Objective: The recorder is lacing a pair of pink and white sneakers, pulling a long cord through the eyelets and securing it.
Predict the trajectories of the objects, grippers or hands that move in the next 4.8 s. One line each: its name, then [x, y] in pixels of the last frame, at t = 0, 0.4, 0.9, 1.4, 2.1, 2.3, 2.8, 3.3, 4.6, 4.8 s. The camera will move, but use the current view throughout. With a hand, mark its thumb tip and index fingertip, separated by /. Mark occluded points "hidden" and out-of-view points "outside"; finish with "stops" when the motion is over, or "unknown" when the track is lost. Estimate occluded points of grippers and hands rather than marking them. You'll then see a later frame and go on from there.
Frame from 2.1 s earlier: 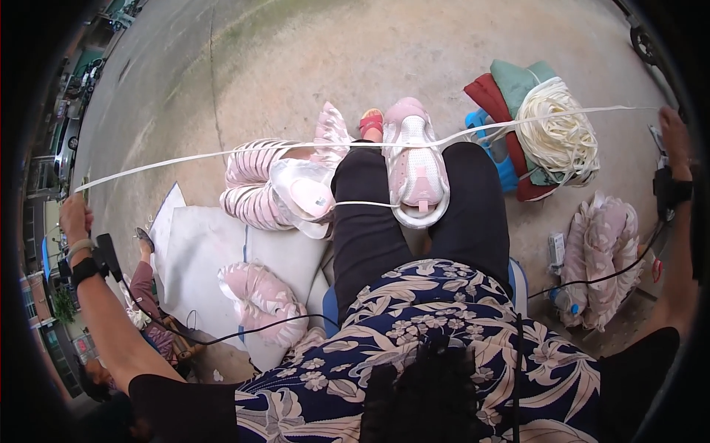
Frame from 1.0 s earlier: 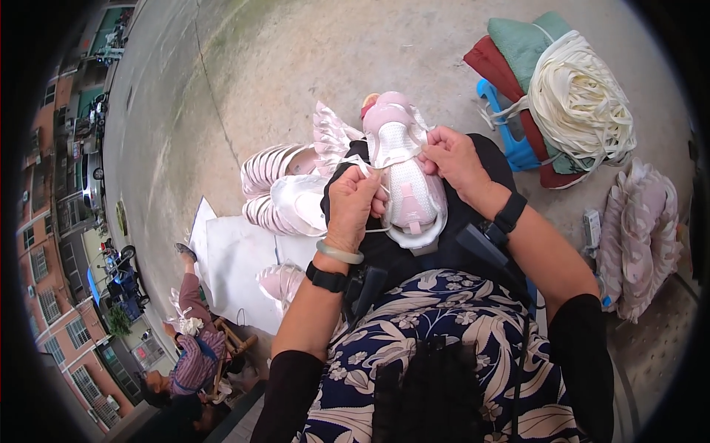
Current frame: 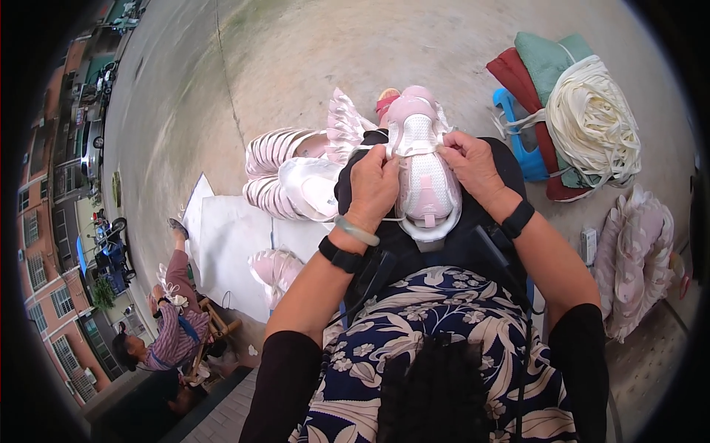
white flat shoelace: [417, 153] [420, 151] [420, 151] [425, 149] [412, 150] [410, 147] [410, 154] [422, 169] [424, 161] [427, 184]
left hand: [395, 155]/[392, 163] [394, 154]/[390, 153] [398, 146]/[393, 149] [407, 148]/[398, 147] [410, 172]/[401, 158] [410, 167]/[406, 157] [401, 166]/[405, 161] [401, 164]/[399, 148] [396, 158]/[398, 149] [385, 137]/[385, 134]
right hand: [442, 152]/[443, 148] [447, 150]/[449, 145] [448, 149]/[450, 140] [454, 149]/[453, 136] [419, 165]/[420, 161] [415, 163]/[419, 160] [413, 166]/[419, 161] [449, 207]/[458, 209] [454, 193]/[460, 193] [478, 253]/[485, 251]

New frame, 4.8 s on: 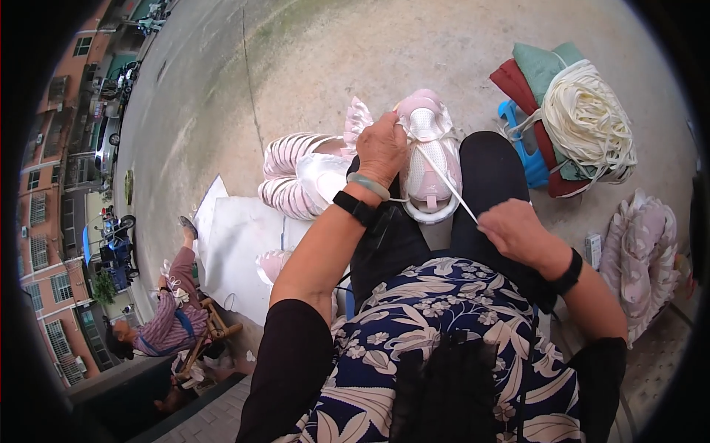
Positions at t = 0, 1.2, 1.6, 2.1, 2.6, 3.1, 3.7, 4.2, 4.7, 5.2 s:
white flat shoelace: [435, 167] [444, 175] [446, 151] [456, 190] [409, 152] [425, 150] [414, 148] [420, 151] [421, 153] [413, 152]
left hand: [399, 127]/[398, 125] [439, 143]/[412, 112] [437, 142]/[423, 116] [448, 149]/[447, 148] [272, 279]/[272, 285] [217, 239]/[222, 245] [151, 271]/[162, 276] [208, 248]/[219, 256] [233, 252]/[242, 259] [273, 213]/[277, 205]
right hand: [484, 232]/[490, 230] [453, 157]/[457, 144] [460, 151]/[450, 144] [462, 152]/[452, 134] [446, 163]/[453, 131] [454, 137]/[457, 131] [450, 132]/[448, 130] [449, 131]/[446, 132] [443, 128]/[444, 133] [487, 236]/[481, 203]

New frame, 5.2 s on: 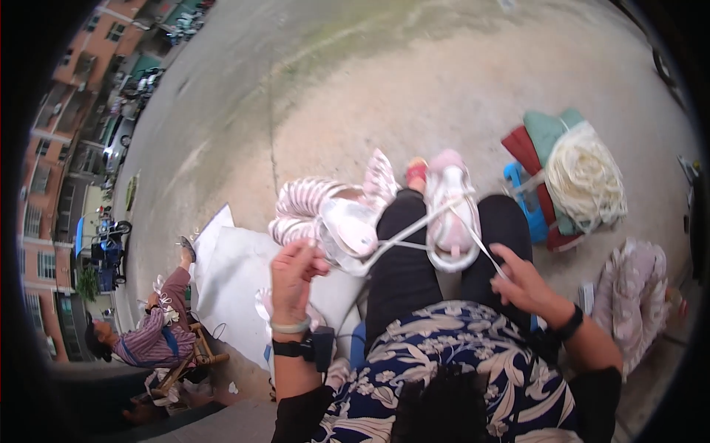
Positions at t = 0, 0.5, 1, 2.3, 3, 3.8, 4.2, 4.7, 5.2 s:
white flat shoelace: [442, 208] [440, 207] [443, 209] [444, 196] [439, 211] [530, 267] [472, 272] [441, 273] [443, 248]
left hand: [308, 248]/[313, 242] [369, 213]/[376, 216] [393, 202]/[398, 209] [438, 200]/[447, 209] [442, 218]/[437, 200] [490, 308]/[478, 304] [489, 398]/[498, 389] [475, 358]/[455, 350] [475, 311]/[460, 310]

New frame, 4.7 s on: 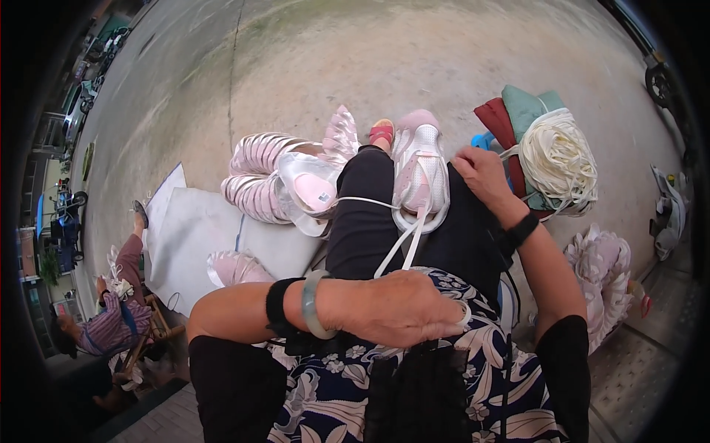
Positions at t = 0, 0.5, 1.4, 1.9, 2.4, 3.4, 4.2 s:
white flat shoelace: [415, 235] [409, 210] [411, 196] [407, 195] [425, 202] [428, 224] [426, 222]
left hand: [456, 332]/[432, 322] [451, 279]/[432, 278] [475, 268]/[458, 261] [475, 266]/[461, 262] [489, 303]/[473, 288] [457, 347]/[459, 337] [461, 342]/[459, 331]
right hand: [451, 159]/[457, 162] [422, 171]/[424, 171] [425, 151]/[424, 150] [428, 145]/[426, 139] [442, 128]/[446, 132] [434, 161]/[434, 161] [429, 154]/[436, 154]

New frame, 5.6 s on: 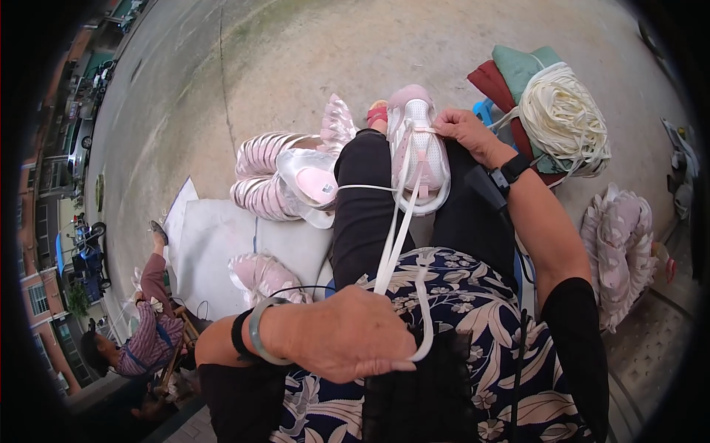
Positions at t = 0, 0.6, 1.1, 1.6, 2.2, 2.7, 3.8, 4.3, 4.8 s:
pink and white sneaker upper: [418, 150] [410, 155] [433, 151] [418, 148] [418, 148] [413, 150] [414, 145] [425, 141] [421, 142]
white flat shoelace: [399, 221] [424, 203] [454, 206] [409, 250] [443, 249] [448, 235] [404, 141] [424, 147] [420, 151]
left hand: [403, 359]/[399, 350] [463, 360]/[454, 343] outside/[455, 424] outside outside/[478, 435] [482, 440]/[472, 429] [295, 170]/[286, 171] [428, 160]/[418, 136] [422, 163]/[415, 139]
right hand: [433, 126]/[434, 129] [439, 111]/[444, 119] [442, 112]/[453, 116] [437, 128]/[444, 132] [453, 145]/[451, 141] [428, 160]/[421, 142] [509, 164]/[512, 158] [451, 156]/[451, 133] [453, 156]/[448, 137]

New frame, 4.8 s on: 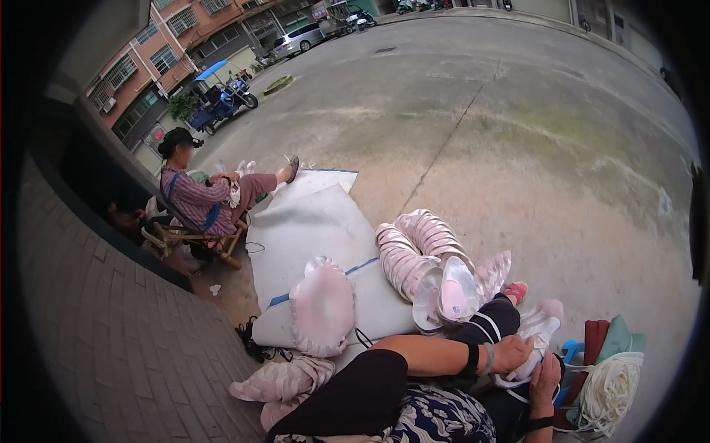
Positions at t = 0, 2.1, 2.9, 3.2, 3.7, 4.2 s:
white flat shoelace: [528, 346] [526, 337] [535, 331] stops
left hand: [522, 353]/[533, 336] [476, 291]/[466, 296] [523, 354]/[537, 342] [522, 353]/[537, 341] [519, 322]/[518, 325] [527, 319]/[523, 322]
right hand: [540, 365]/[549, 352] [576, 391]/[572, 397] [548, 350]/[545, 351] [547, 347]/[544, 348] stops

